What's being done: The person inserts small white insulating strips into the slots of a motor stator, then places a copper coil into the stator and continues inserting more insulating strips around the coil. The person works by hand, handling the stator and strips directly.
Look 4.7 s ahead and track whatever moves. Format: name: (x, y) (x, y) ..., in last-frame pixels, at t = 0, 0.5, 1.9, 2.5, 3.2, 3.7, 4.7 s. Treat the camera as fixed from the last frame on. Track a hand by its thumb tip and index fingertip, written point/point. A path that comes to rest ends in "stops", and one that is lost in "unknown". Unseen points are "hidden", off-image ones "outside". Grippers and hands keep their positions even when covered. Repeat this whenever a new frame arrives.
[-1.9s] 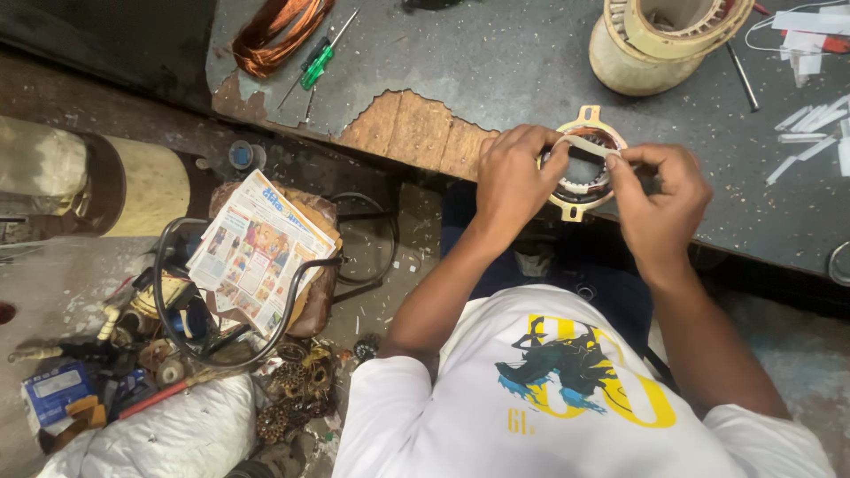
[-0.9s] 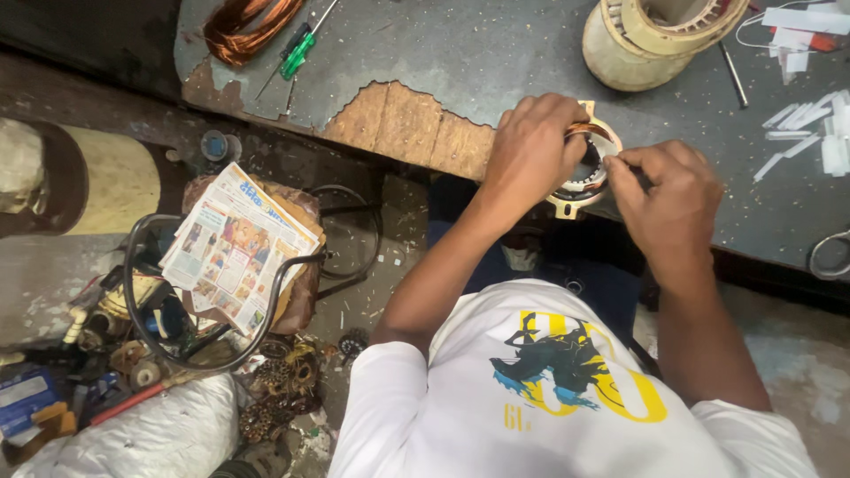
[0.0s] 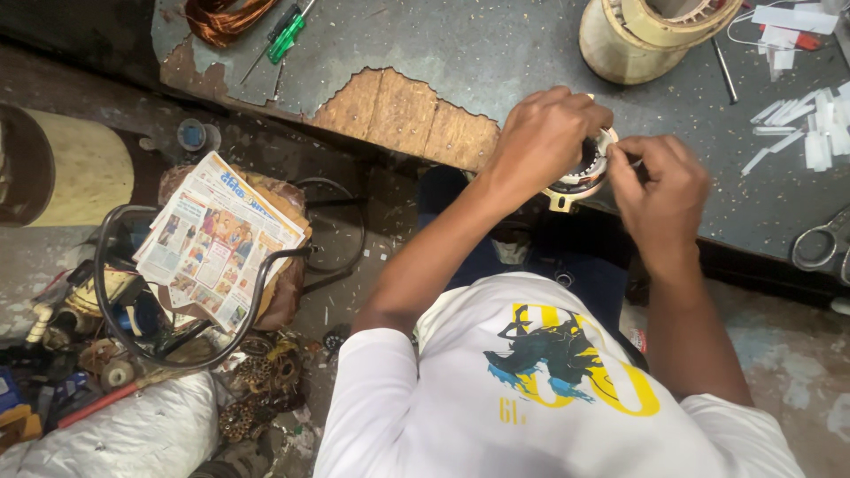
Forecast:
white insulating strip: (604, 141) (607, 137) (564, 129) stops
left hand: (573, 133)/(595, 124) (576, 130)/(600, 123) (560, 139)/(550, 137) (559, 141)/(557, 127) (553, 130)/(559, 112) (574, 136)/(563, 126) (552, 147)/(534, 146)
right hand: (612, 150)/(621, 151) (611, 152)/(622, 154) (580, 132)/(577, 120) (574, 132)/(576, 118) (573, 117)/(576, 108) (577, 116)/(579, 107) (590, 141)/(601, 105)

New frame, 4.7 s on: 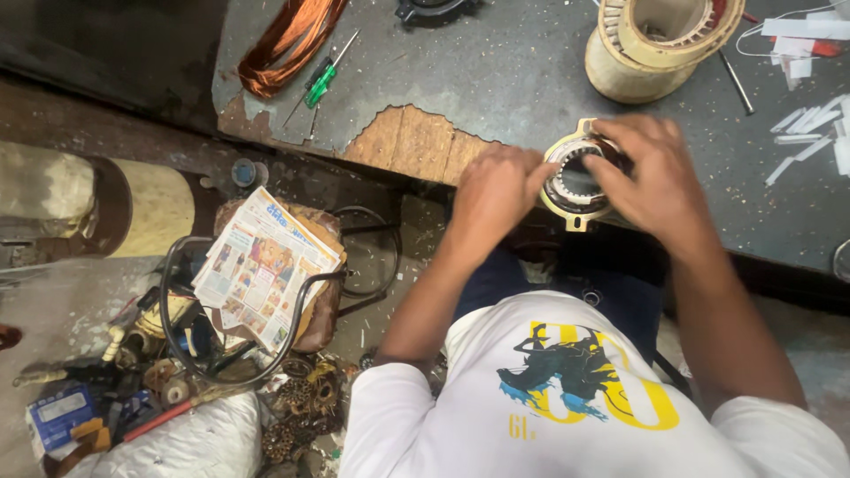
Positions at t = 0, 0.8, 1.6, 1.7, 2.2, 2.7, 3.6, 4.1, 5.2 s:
motor stator with brass-coloured frame: (582, 175) (590, 177) (587, 182) (589, 185) (591, 167) (588, 190) (586, 179) (587, 185) (592, 190)
white insulating strip: (566, 149) (608, 152) hidden hidden hidden (600, 156) (612, 151) hidden hidden
left hand: (555, 169)/(538, 168) (592, 148)/(594, 136) (603, 151)/(601, 146) (596, 155)/(596, 148) (591, 141)/(595, 127) (591, 151)/(593, 141) (598, 147)/(605, 130) (608, 168)/(631, 157) (605, 170)/(641, 173)
right hand: (590, 162)/(599, 128) (618, 161)/(622, 142) (613, 162)/(624, 151) (613, 161)/(625, 151) (614, 138)/(620, 129) (613, 158)/(610, 143) (630, 157)/(631, 153) (630, 162)/(650, 155) (657, 171)/(674, 161)

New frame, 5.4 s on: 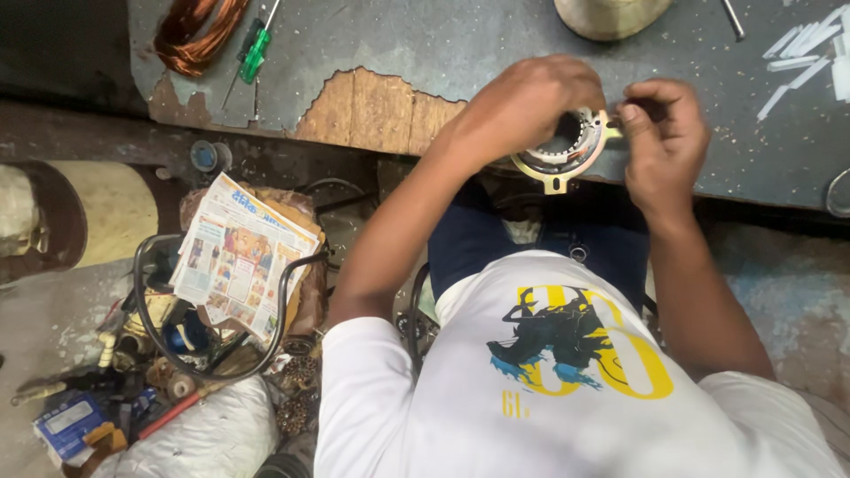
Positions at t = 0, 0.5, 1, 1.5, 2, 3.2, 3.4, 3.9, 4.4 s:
motor stator with brass-coloured frame: (559, 134) (544, 141) (543, 143) (545, 149) (544, 151) (552, 148) (544, 149) stops
white insulating strip: hidden (560, 112) (537, 110) (541, 115) (545, 121) (553, 117) (541, 117) (529, 121) (519, 135)
left hand: (557, 104)/(598, 95) (544, 110)/(558, 93) (537, 121)/(517, 123) (539, 123)/(535, 100) (533, 132)/(518, 138) (541, 122)/(537, 102) (533, 135)/(519, 133) (521, 138)/(507, 144) (508, 145)/(503, 140)
right hand: (622, 105)/(634, 94) (568, 112)/(571, 104) (556, 114)/(558, 101) (549, 111)/(548, 102) (560, 129)/(575, 127) (584, 129)/(583, 112) (561, 124)/(568, 117) (552, 132)/(549, 107) (543, 139)/(524, 117)

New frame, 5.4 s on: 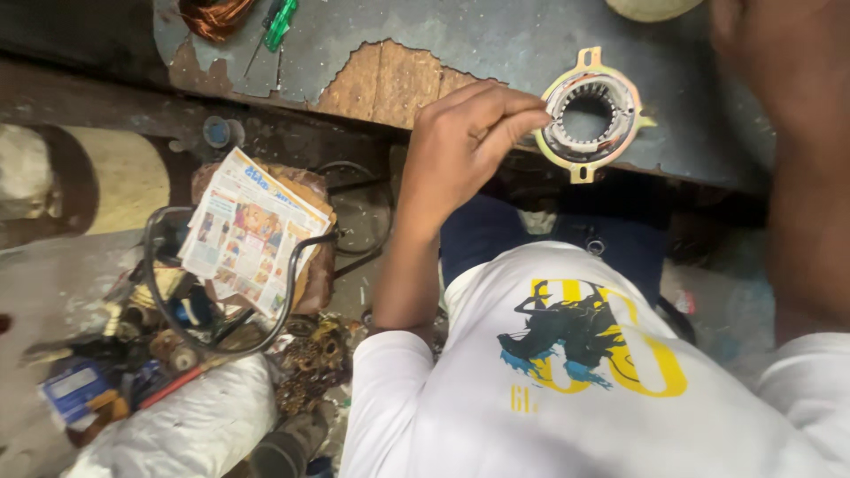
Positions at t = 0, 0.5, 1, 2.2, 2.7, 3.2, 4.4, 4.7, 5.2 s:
motor stator with brass-coloured frame: (587, 117) (596, 132) (596, 132) (596, 132) (596, 132) (596, 132) (591, 122) (590, 119) (587, 116)
roll of masking tape: hidden (670, 4) outside outside outside outside stops
small piece of masking tape: hidden hidden (624, 63) (645, 53) (471, 63) (595, 42) (596, 75) stops
left hand: (536, 123)/(531, 109) (631, 67)/outside (597, 77)/(535, 39) (615, 65)/(614, 43) (466, 59)/(470, 41) (525, 44)/(577, 42) (600, 94)/(588, 69) (604, 109)/(581, 44) (598, 96)/(581, 56)
right hand: outside/(746, 0) (643, 84)/(673, 40) (659, 56)/(677, 33) (672, 60)/(691, 24) outside (624, 57)/(617, 35) (619, 61)/(621, 57) (620, 68)/(621, 54) (612, 68)/(617, 56)

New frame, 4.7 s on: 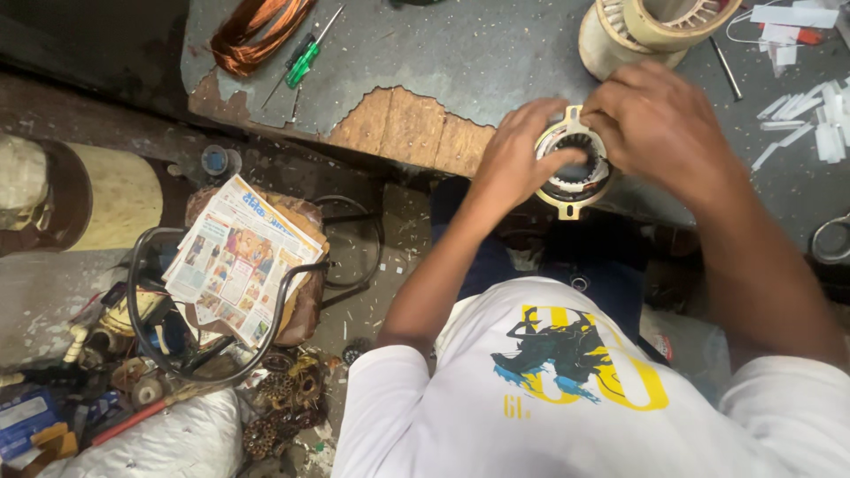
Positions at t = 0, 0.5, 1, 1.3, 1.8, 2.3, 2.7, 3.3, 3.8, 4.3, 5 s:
left hand: (581, 157)/(562, 102) (576, 145)/(562, 112) (566, 140)/(556, 122) (574, 138)/(571, 121) (572, 135)/(566, 124) (568, 139)/(554, 137) (563, 153)/(544, 154) (544, 187)/(558, 167) (534, 182)/(545, 145) (545, 196)/(549, 174) (585, 199)/(588, 178)
right hand: (595, 123)/(596, 112) (589, 122)/(593, 113) (587, 116)/(593, 107) (584, 114)/(592, 103) (582, 140)/(581, 123) (585, 136)/(589, 122) (600, 133)/(606, 127) (619, 181)/(618, 162) (642, 178)/(636, 160) (611, 183)/(602, 175) (591, 190)/(592, 179)

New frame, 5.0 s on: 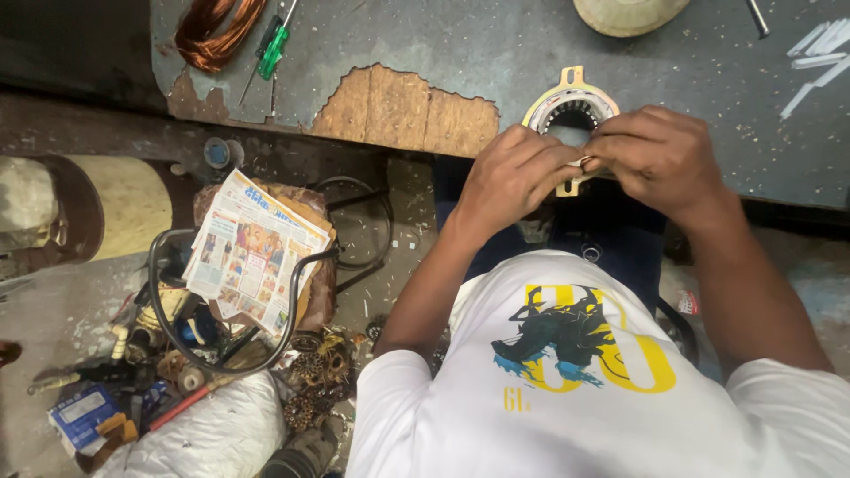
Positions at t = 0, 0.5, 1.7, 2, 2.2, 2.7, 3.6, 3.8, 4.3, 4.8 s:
motor stator with brass-coloured frame: (571, 130) (570, 131) (594, 114) (590, 116) (589, 110) (589, 113) (592, 115) stops
left hand: (582, 171)/(583, 148) (485, 162)/(469, 133) (535, 124)/(548, 100) (544, 100)/(553, 77) (585, 97)/(570, 54) (575, 84)/(579, 66) (590, 88)/(589, 52) (576, 172)/(585, 116) (586, 155)/(588, 136) (588, 156)/(589, 140)
right hand: (591, 159)/(591, 147) (544, 205)/(562, 133) (643, 137)/(631, 130) (657, 123)/(650, 128) (642, 98)/(656, 66) (612, 87)/(618, 72) (617, 85)/(624, 55) (614, 148)/(610, 110) (607, 158)/(610, 134) (608, 154)/(608, 137)

